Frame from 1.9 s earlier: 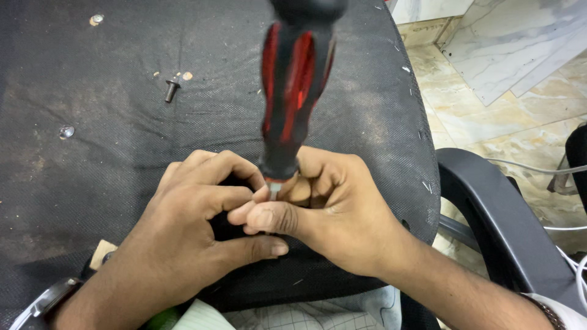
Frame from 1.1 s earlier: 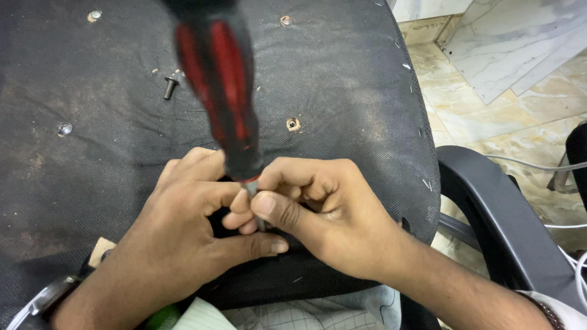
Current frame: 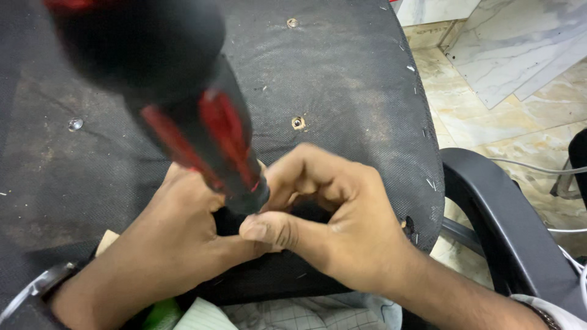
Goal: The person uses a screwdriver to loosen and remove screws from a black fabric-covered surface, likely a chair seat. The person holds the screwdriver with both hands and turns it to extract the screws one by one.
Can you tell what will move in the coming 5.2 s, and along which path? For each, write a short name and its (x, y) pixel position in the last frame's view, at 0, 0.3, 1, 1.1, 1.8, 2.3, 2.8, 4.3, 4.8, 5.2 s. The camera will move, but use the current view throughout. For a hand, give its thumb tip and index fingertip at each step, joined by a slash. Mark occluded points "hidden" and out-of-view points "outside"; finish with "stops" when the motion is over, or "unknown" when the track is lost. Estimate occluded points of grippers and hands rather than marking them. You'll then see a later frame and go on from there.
red and black screwdriver: (197, 128) (249, 116) (233, 113) (221, 123) (242, 125) (236, 116) (237, 117) (354, 111) (321, 103) (284, 103)
left hand: (280, 243)/(263, 222) (275, 244)/(272, 214) (267, 249)/(268, 219) (266, 245)/(261, 218) (276, 245)/(265, 217) (276, 247)/(270, 213) (277, 247)/(275, 212) (280, 247)/(251, 226) (282, 250)/(268, 229) (282, 250)/(266, 221)
right hand: (255, 225)/(263, 204) (256, 222)/(264, 211) (253, 225)/(271, 220) (250, 229)/(268, 224) (257, 230)/(270, 215) (261, 222)/(263, 203) (259, 224)/(259, 202) (278, 194)/(251, 172) (274, 201)/(257, 189) (264, 205)/(258, 177)

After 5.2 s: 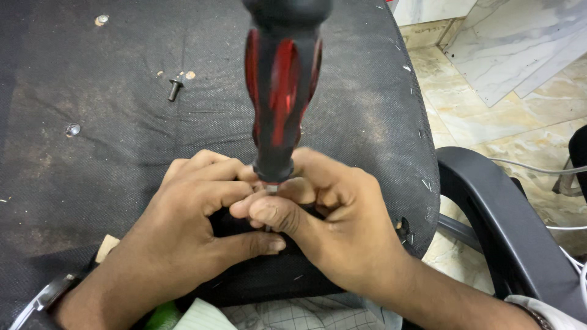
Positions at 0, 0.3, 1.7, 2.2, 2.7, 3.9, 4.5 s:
red and black screwdriver: (280, 105) (282, 105) (204, 106) (252, 103) (214, 101) (243, 109) (302, 73)
left hand: (281, 250)/(264, 222) (282, 250)/(262, 220) (281, 241)/(248, 230) (278, 249)/(255, 219) (281, 245)/(272, 222) (282, 251)/(265, 230) (268, 246)/(270, 205)
right hand: (261, 205)/(256, 178) (269, 203)/(280, 198) (254, 221)/(244, 216) (262, 211)/(274, 211) (253, 220)/(255, 199) (255, 223)/(264, 211) (281, 162)/(297, 162)

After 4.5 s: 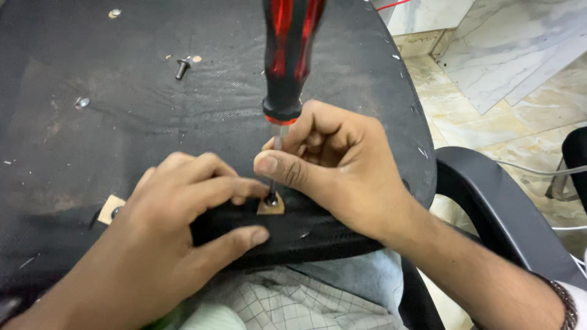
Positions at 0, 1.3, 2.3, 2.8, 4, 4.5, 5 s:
red and black screwdriver: (286, 73) (268, 90) (277, 86) (270, 84) (261, 85) (255, 90) (269, 82)
left hand: (258, 246)/(260, 205) (265, 225)/(252, 216) (268, 225)/(243, 220) (273, 223)/(245, 220) (271, 221)/(255, 215) (271, 221)/(246, 217) (269, 225)/(235, 220)
right hand: (269, 160)/(284, 160) (259, 194)/(267, 185) (270, 187)/(262, 175) (268, 181)/(256, 178) (262, 191)/(275, 186) (261, 199)/(259, 182) (265, 183)/(250, 171)

